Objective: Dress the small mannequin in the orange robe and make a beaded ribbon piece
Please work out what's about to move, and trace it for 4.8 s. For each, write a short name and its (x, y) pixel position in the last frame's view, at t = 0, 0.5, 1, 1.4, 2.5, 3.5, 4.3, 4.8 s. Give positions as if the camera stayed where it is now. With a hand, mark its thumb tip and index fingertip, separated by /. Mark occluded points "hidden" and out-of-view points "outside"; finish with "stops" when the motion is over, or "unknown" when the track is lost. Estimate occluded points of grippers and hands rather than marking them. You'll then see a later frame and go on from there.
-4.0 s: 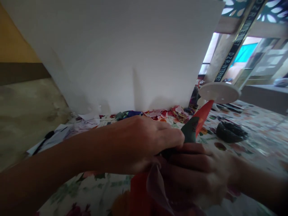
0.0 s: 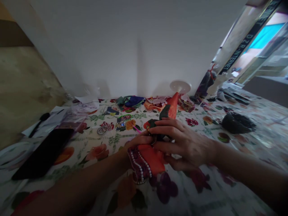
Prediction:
small mannequin in orange robe: (158, 135) (155, 133) (154, 132) (155, 133) (154, 132) (153, 132) stops
right hand: (165, 157)/(155, 149) (162, 148)/(155, 145) (165, 136)/(163, 132) (162, 136)/(161, 135) (162, 134)/(162, 133) (160, 134)/(160, 135) (161, 138)/(158, 131) (163, 139)/(159, 140)

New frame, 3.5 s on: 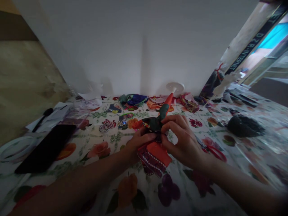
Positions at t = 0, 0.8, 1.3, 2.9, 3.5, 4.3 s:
right hand: (164, 134)/(163, 135) (165, 139)/(162, 132) (167, 140)/(163, 140) (169, 145)/(162, 143) (160, 141)/(159, 143) (160, 139)/(157, 139)

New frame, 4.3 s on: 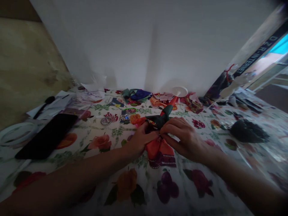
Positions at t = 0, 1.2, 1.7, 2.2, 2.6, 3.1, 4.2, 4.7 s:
left hand: (164, 133)/(161, 125) (158, 132)/(160, 128) (165, 133)/(164, 126) (161, 129)/(161, 125) (161, 128)/(159, 125) (161, 128)/(158, 125) (160, 127)/(160, 125) (159, 125)/(160, 124)
right hand: (164, 136)/(161, 136) (163, 133)/(162, 128) (165, 132)/(167, 126) (166, 132)/(169, 128) (166, 132)/(169, 134) (164, 131)/(163, 131) (170, 131)/(170, 136) (169, 134)/(163, 129)

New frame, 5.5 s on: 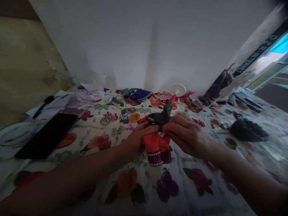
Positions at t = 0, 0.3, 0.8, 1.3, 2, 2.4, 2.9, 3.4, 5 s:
left hand: (162, 127)/(162, 124) (160, 125)/(161, 122) (161, 124)/(160, 121) (161, 125)/(159, 122) (159, 124)/(158, 122) (158, 128)/(157, 123) (158, 129)/(156, 125) (158, 133)/(157, 132) unknown
right hand: (169, 133)/(164, 135) (169, 133)/(164, 132) (167, 136)/(165, 136) (166, 136)/(161, 138) (161, 128)/(161, 128) (160, 127)/(162, 126) (160, 126)/(161, 126) (160, 130)/(161, 126) (176, 128)/(168, 113)

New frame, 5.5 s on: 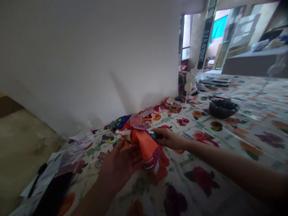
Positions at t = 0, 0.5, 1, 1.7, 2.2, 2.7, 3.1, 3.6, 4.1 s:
small mannequin in orange robe: (146, 141) (149, 135) (151, 137) (151, 140) (153, 141) (151, 142) (152, 143) (149, 144) (150, 141)
left hand: (130, 142)/(141, 144) (129, 147)/(135, 148) (129, 140)/(122, 130) (148, 131)/(142, 116) (147, 130)/(139, 114) (144, 125)/(143, 118) (144, 126)/(143, 120) (140, 121)/(142, 120) (142, 129)/(139, 119)
right hand: (155, 141)/(148, 139) (148, 136)/(145, 138) (153, 139)/(147, 138) (153, 141)/(146, 136) unknown

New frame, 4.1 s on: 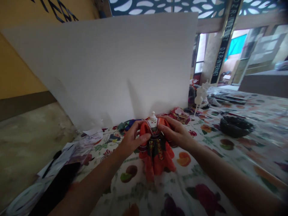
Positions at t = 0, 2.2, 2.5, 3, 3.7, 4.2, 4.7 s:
small mannequin in orange robe: (156, 144) (152, 138) (151, 139) (151, 140) (150, 143) stops
left hand: (150, 132)/(148, 123) (143, 161)/(142, 158) (151, 158)/(149, 149) (151, 155)/(150, 149) (138, 147)/(135, 146) (143, 146)/(136, 133) (145, 147)/(141, 131)
right hand: (159, 126)/(153, 120) (163, 141)/(161, 140) (162, 142)/(160, 141) (162, 144)/(160, 142) (165, 144)/(159, 139) unknown

